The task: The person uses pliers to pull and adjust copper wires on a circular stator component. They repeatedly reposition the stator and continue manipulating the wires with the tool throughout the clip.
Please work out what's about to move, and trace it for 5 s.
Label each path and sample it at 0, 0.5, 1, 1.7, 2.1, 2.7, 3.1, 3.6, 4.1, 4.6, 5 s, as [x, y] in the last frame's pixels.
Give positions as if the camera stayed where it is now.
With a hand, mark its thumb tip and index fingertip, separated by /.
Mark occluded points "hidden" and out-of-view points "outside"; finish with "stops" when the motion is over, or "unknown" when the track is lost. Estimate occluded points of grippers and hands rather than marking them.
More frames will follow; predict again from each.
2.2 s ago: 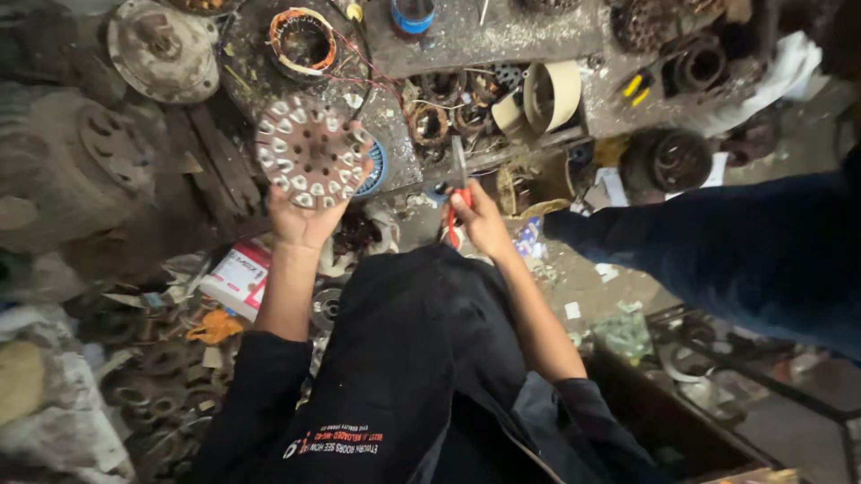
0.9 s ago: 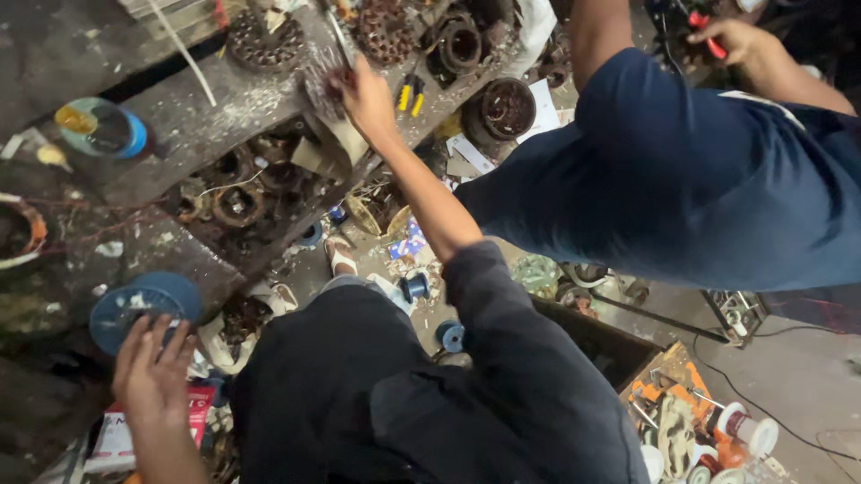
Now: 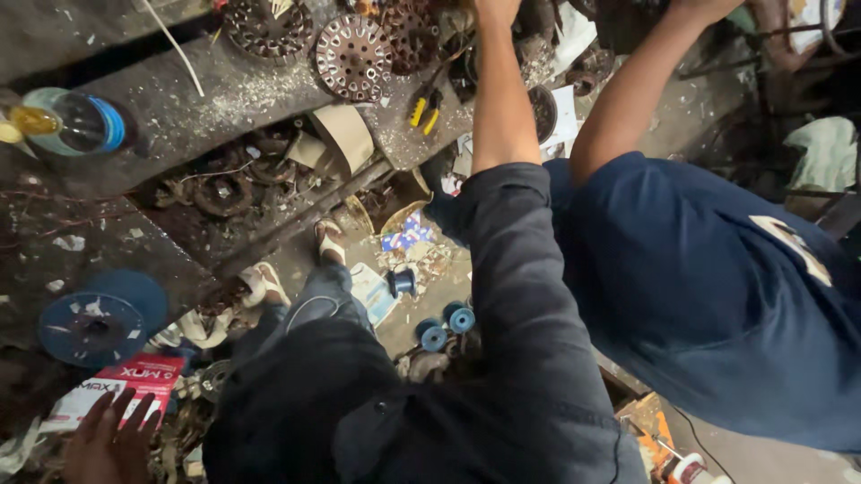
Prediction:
red-handled pliers: [397, 61] [425, 65] [298, 269] [364, 318] [315, 330] [237, 308] [211, 332] [215, 337] [201, 335] [171, 360] [231, 345]
copper-wound stator: hidden [351, 75] [126, 341] [101, 311] [143, 290] [139, 301] [138, 303] [124, 305] [151, 293] [121, 308] [153, 290]
left hand: [105, 412]/[109, 394] [176, 286]/[210, 245] [161, 351]/[82, 296] [159, 340]/[87, 269] [179, 295]/[123, 246] [115, 267]/[110, 256] [111, 266]/[106, 259] [45, 286]/[74, 291] [115, 255]/[113, 251] [62, 300]/[105, 313] [141, 259]/[121, 247]

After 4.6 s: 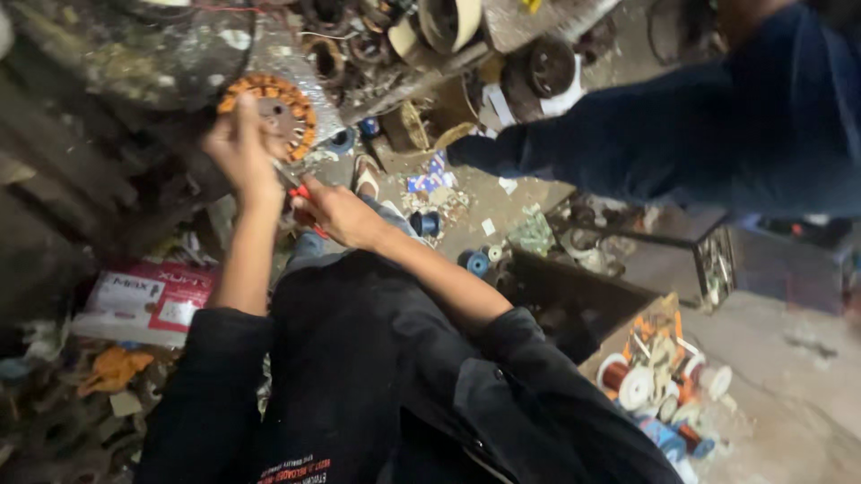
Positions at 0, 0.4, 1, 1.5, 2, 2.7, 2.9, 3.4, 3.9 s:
red-handled pliers: [296, 191] [337, 198] [324, 194] [305, 162] [291, 194] [325, 191] [311, 180] [315, 185] [332, 191]
left hand: [223, 93]/[251, 123] [277, 84]/[258, 71] [242, 77]/[224, 81] [228, 63]/[216, 69] [218, 104]/[238, 127] [241, 73]/[226, 68] [236, 75]/[225, 69] [240, 76]/[227, 73] [252, 70]/[237, 71]
right hand: [306, 203]/[310, 195] [340, 211]/[348, 208] [314, 192]/[315, 197] [298, 161]/[299, 159] [306, 206]/[312, 196] [322, 199]/[322, 190] [316, 199]/[321, 196] [321, 208]/[324, 206] [329, 204]/[343, 197]

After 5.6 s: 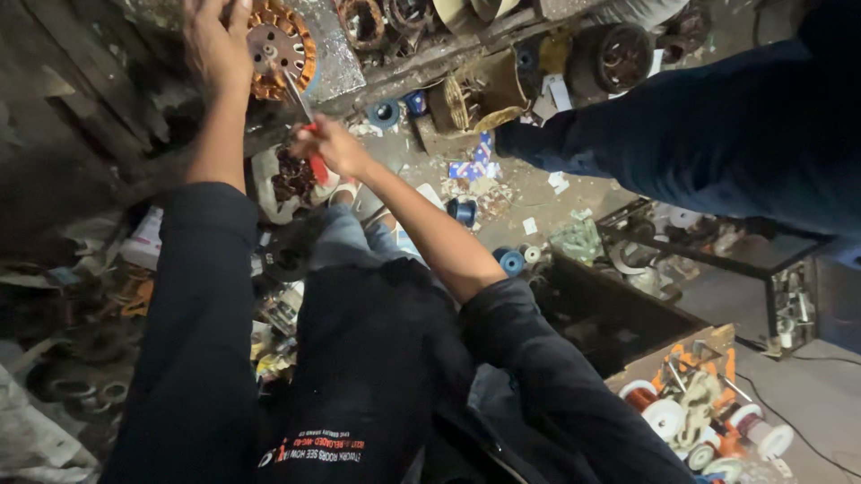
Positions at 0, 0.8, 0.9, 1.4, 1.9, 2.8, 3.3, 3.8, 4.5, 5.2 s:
red-handled pliers: [308, 121] [350, 166] [329, 177] [412, 205] [394, 146] [390, 132] [462, 294] [456, 292] [460, 308] [456, 260]
clump of copper wire: hidden [327, 130] [303, 154] hidden hidden hidden hidden hidden hidden hidden
left hand: outside [252, 84]/[259, 93] [273, 111]/[281, 120] [268, 169]/[268, 180] [295, 203]/[291, 199] [281, 166]/[280, 162] [307, 185]/[305, 177] [319, 196]/[316, 185] [319, 212]/[314, 199] [306, 206]/[303, 196]
right hand: [286, 119]/[291, 83] [329, 173]/[337, 162] [327, 195]/[330, 176] [413, 224]/[414, 208] [380, 153]/[393, 137] [382, 146]/[382, 120] [460, 287]/[449, 293] [448, 292]/[443, 293] [454, 308]/[450, 303] [449, 266]/[449, 258]

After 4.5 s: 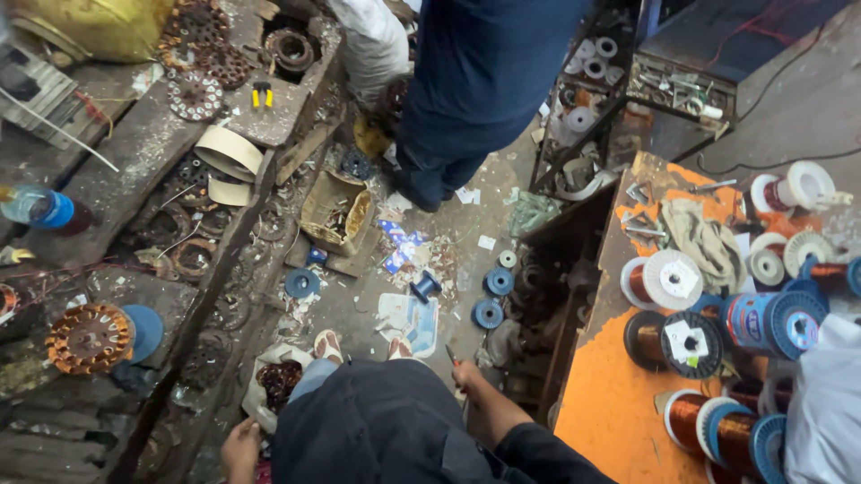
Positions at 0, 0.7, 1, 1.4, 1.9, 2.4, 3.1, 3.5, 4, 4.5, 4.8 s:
red-handled pliers: [453, 360] [406, 329] [410, 334] [422, 346] [412, 336] [411, 346] [326, 279] [302, 260] [297, 249] [216, 300] [214, 299]
copper-wound stator: [90, 339] [90, 339] [90, 339] [90, 339] [90, 339] [90, 339] [117, 334] [113, 339] [110, 312] [117, 314] [122, 315]
left hand: [263, 399]/[257, 394] [255, 404]/[252, 399] [252, 402]/[253, 397] [252, 418]/[257, 410] [252, 412]/[245, 406] [214, 430]/[214, 427] [116, 302]/[110, 298] [112, 308]/[110, 307] [76, 306]/[79, 313] [107, 291]/[105, 294] [110, 289]/[110, 295]
right hand: [447, 365]/[444, 364] [402, 340]/[402, 333] [400, 343]/[403, 334] [409, 356]/[418, 350] [400, 347]/[405, 335] [386, 349]/[390, 346] [312, 281]/[318, 275] [287, 259]/[291, 259] [285, 257]/[289, 251] [230, 304]/[221, 294] [231, 295]/[230, 291]

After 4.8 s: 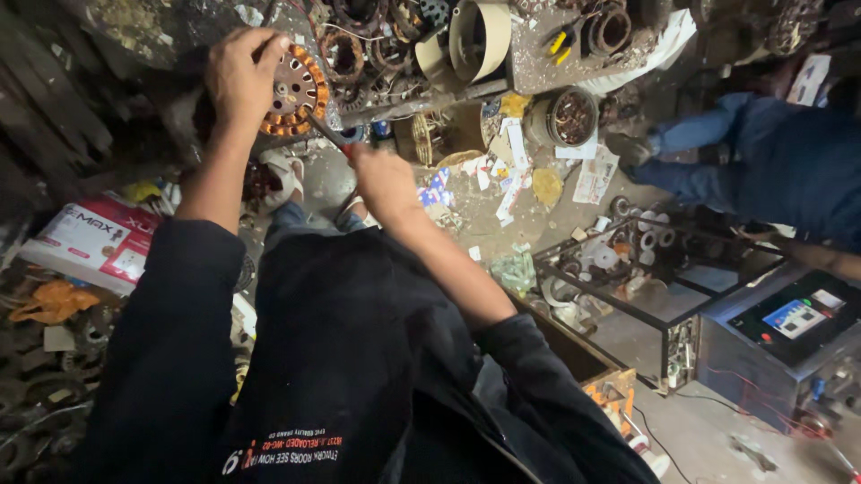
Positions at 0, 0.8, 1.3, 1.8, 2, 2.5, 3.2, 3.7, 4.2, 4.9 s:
red-handled pliers: [342, 144] [325, 142] [329, 170] [317, 140] [302, 146] [328, 173] [300, 150] [323, 162] [284, 170] [304, 172]
left hand: [287, 36]/[274, 32] [294, 57]/[298, 43] [287, 28]/[277, 26] [263, 36]/[256, 37] [234, 54]/[251, 65] [261, 36]/[253, 40] [231, 49]/[234, 48] [200, 25]/[222, 54] [215, 55]/[229, 79] [272, 54]/[262, 43]
right hand: [359, 160]/[359, 153] [322, 157]/[323, 155] [328, 181]/[338, 182] [310, 151]/[320, 141] [301, 163]/[306, 152] [327, 189]/[339, 186] [295, 163]/[300, 149] [316, 168]/[308, 169] [299, 190]/[305, 175] [302, 175]/[309, 193]

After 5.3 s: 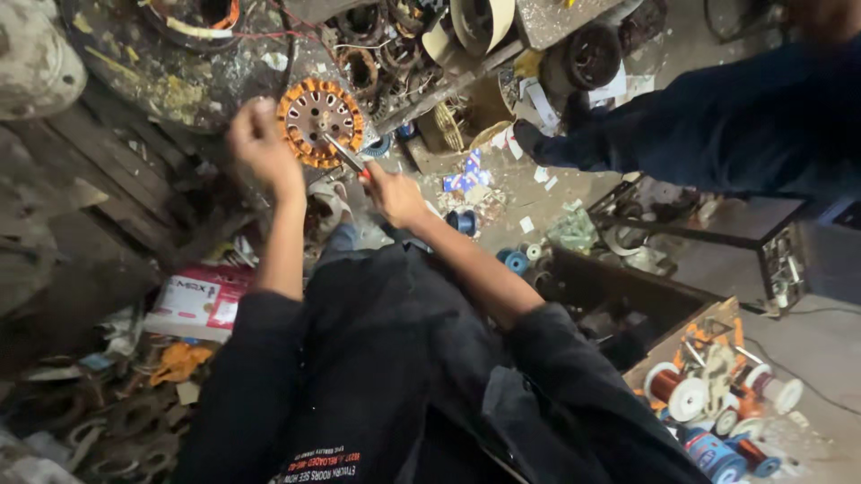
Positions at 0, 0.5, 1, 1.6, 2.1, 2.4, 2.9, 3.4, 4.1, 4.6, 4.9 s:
red-handled pliers: [357, 167] [368, 196] [360, 173] [370, 192] [363, 173] [356, 180] [375, 186] [360, 147] [375, 175] [347, 152] [351, 195]
left hand: [257, 101]/[254, 104] [267, 75]/[260, 81] [291, 103]/[277, 96] [260, 92]/[266, 110] [291, 105]/[279, 98] [281, 128]/[284, 129] [287, 94]/[271, 94] [277, 108]/[266, 103] [287, 100]/[266, 83] [269, 115]/[265, 111] [331, 154]/[323, 154]
right hand: [356, 185]/[361, 175] [370, 209]/[378, 205] [360, 178]/[364, 172] [373, 212]/[376, 201] [360, 177]/[371, 170] [355, 193]/[363, 184] [380, 198]/[391, 192] [355, 163]/[363, 160] [377, 184]/[389, 182] [341, 172]/[350, 167] [349, 202]/[355, 203]

